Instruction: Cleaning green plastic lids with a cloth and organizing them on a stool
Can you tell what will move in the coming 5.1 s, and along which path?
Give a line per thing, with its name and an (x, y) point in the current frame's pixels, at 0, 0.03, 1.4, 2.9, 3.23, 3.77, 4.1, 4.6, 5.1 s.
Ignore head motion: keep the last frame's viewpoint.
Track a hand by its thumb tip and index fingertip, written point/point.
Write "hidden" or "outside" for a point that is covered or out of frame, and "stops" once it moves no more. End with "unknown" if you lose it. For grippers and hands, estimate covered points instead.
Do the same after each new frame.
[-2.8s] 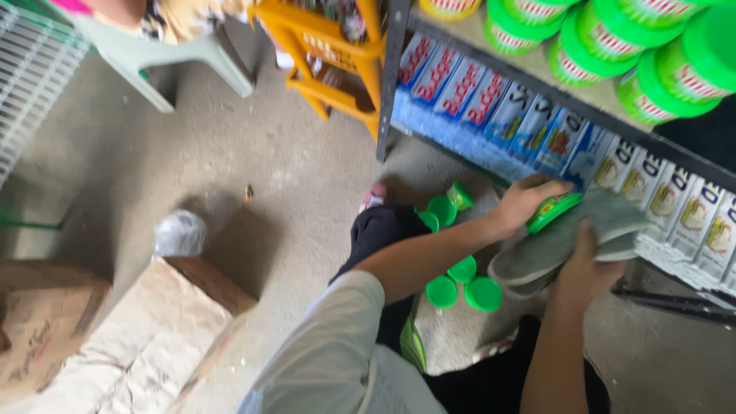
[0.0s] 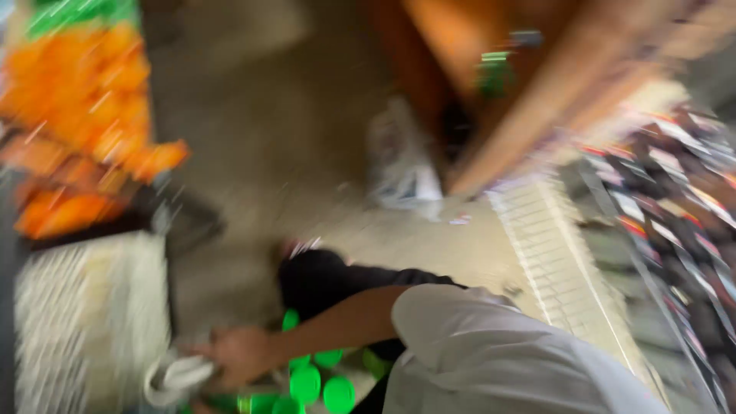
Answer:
gray folded cloth: (184, 377) (182, 388) outside (156, 393) outside outside (157, 412) (144, 403) (159, 413)
left hand: (179, 407)/(176, 401) outside outside outside outside outside outside outside outside
right hand: (209, 394)/(181, 347) (206, 406)/(175, 362) outside (122, 406)/(134, 365) outside/(146, 404) outside outside/(132, 398) outside/(121, 383) outside/(135, 391)

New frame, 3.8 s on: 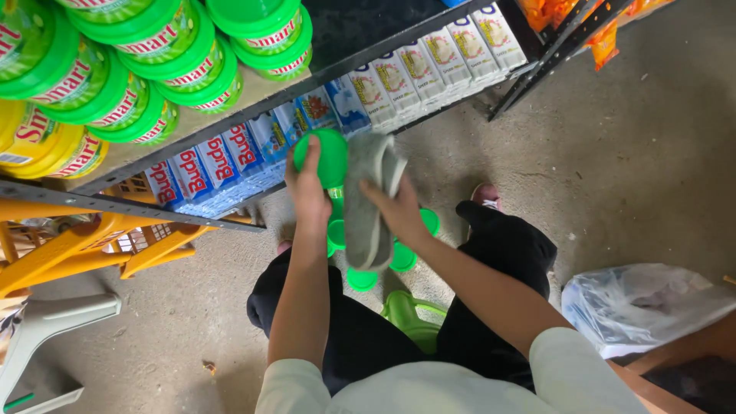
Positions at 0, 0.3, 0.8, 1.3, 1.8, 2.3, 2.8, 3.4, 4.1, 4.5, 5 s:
gray folded cloth: (370, 198) (405, 153) (418, 141) (406, 155) (376, 184) (371, 188) (362, 205) (386, 169) (413, 151) (369, 196) (360, 228)
green lidded tub: (321, 158) (352, 165) (356, 167) (356, 163) (330, 150) (330, 155) (324, 146) (341, 149) (361, 152) (332, 136) (322, 142)
left hand: (321, 138)/(309, 144) (369, 180)/(349, 161) (373, 177)/(350, 157) (358, 160)/(338, 144) (338, 135)/(298, 148) (334, 130)/(302, 144) (330, 144)/(310, 142) (341, 152)/(319, 149) (371, 171)/(341, 146) (333, 146)/(315, 144) (320, 149)/(310, 141)
right hand: (364, 185)/(379, 161) (397, 135)/(411, 123) (416, 118)/(427, 111) (407, 140)/(420, 126) (367, 172)/(381, 150) (372, 168)/(380, 150) (353, 191)/(368, 167) (388, 147)/(403, 134) (416, 130)/(429, 119) (360, 182)/(377, 156) (352, 218)/(362, 188)

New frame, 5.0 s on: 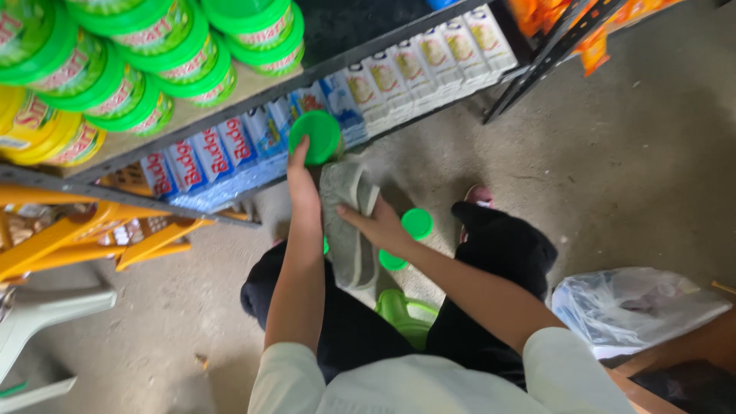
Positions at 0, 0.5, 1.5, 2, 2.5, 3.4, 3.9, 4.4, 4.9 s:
gray folded cloth: (348, 223) (392, 187) (419, 220) (432, 196) (480, 187) (507, 138) (409, 203) (408, 147) (381, 157)
green lidded tub: (314, 138) (353, 165) hidden hidden hidden hidden hidden hidden hidden
green lidded tub: hidden hidden hidden hidden hidden hidden (354, 206) (357, 168) (332, 161)
left hand: (312, 145)/(302, 138) (335, 150)/(330, 147) unknown
right hand: (341, 213)/(352, 184) (389, 155)/(390, 158) (428, 196)/(409, 174) (448, 173)/(435, 151) (493, 148)/(482, 141) (498, 136)/(508, 110) (396, 187)/(405, 161) (395, 124)/(409, 109) (372, 130)/(381, 126)

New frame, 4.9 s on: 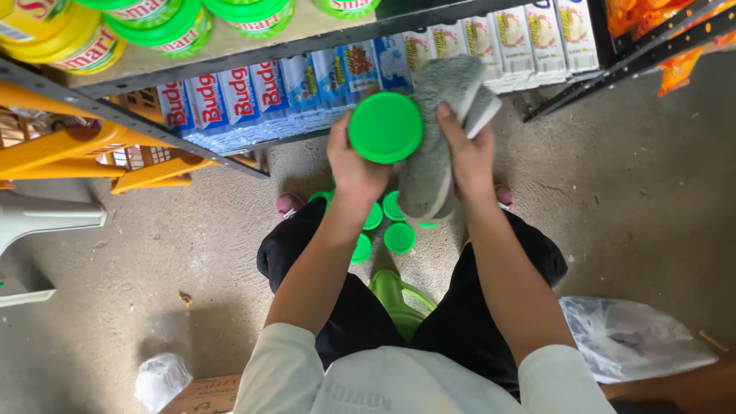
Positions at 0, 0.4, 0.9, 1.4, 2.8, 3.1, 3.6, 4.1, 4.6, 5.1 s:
gray folded cloth: (439, 136) (443, 136) (401, 180) (419, 165) (432, 193) (437, 161) (416, 190) (458, 151) (469, 152) (460, 155)
green lidded tub: (385, 128) (391, 127) (370, 126) (389, 123) (392, 136) (391, 173) (374, 140) (414, 131) (418, 145) (404, 134)
left hand: (352, 104)/(372, 96) (360, 109)/(383, 104) (355, 97)/(367, 96) (387, 118)/(392, 107) (388, 118)/(404, 123) (395, 116)/(403, 116) (363, 111)/(375, 119) (403, 119)/(411, 109) (436, 160)/(403, 98) (419, 150)/(400, 116)
right hand: (439, 103)/(448, 100) (433, 122)/(473, 94) (387, 186)/(418, 140) (402, 193)/(437, 138) (421, 208)/(436, 152) (426, 175)/(451, 127) (413, 202)/(417, 154) (472, 123)/(473, 120) (475, 124)/(484, 126) (465, 137)/(479, 134)

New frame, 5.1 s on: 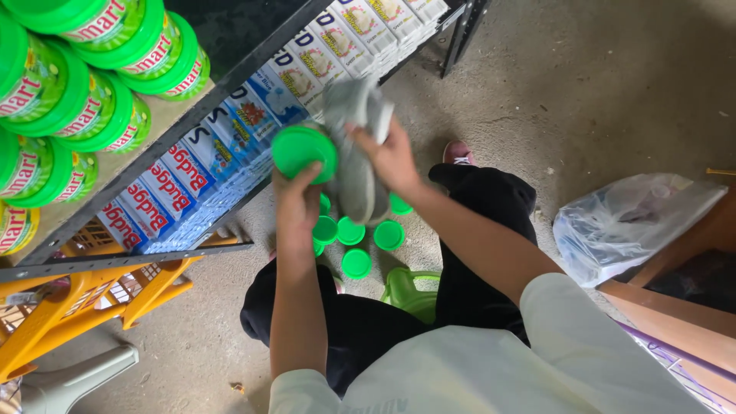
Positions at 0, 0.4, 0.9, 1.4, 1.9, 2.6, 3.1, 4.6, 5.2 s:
gray folded cloth: (357, 147) (361, 154) (358, 160) (356, 169) (342, 179) (353, 159) (355, 160) (365, 140) (358, 170)
green lidded tub: (304, 155) (276, 141) (306, 163) (294, 157) (271, 147) (306, 173) (306, 160) (315, 169) (297, 155)
left hand: (322, 161)/(294, 143) (298, 137)/(280, 128) (301, 168)/(291, 145) (301, 184)/(282, 148) (270, 167)/(255, 139) (305, 176)/(290, 145) (309, 173)/(290, 137) (326, 167)/(302, 141) (298, 154)/(282, 146)
right hand: (351, 131)/(361, 122) (348, 143)/(356, 126) (346, 134)/(354, 116) (341, 143)/(368, 127) (327, 156)/(339, 130) (342, 134)/(356, 112) (341, 132)/(357, 109) (351, 114)/(362, 107) (349, 155)/(353, 136)

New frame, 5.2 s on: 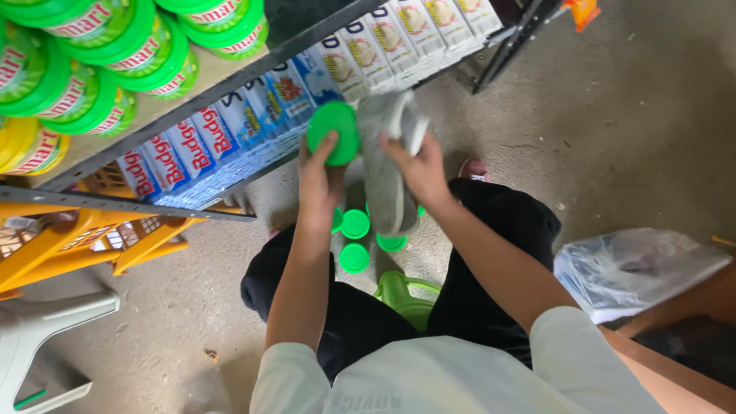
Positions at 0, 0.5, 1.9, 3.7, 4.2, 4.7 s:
gray folded cloth: (389, 161) (401, 150) (399, 190) (481, 139) (386, 161) (351, 172)
green lidded tub: (333, 133) (344, 148) outside hidden hidden hidden
green lidded tub: (354, 259) (354, 259) (354, 259) (369, 245) (330, 163) (278, 156)
left hand: (336, 132)/(320, 121) (380, 173)/(304, 104) outside (366, 246)/(361, 252) (343, 166)/(326, 146) (270, 139)/(290, 126)
right hand: (384, 144)/(392, 126) (399, 110)/(403, 110) (390, 166)/(378, 145) (504, 81)/(511, 91) (378, 143)/(381, 125) (348, 174)/(347, 126)

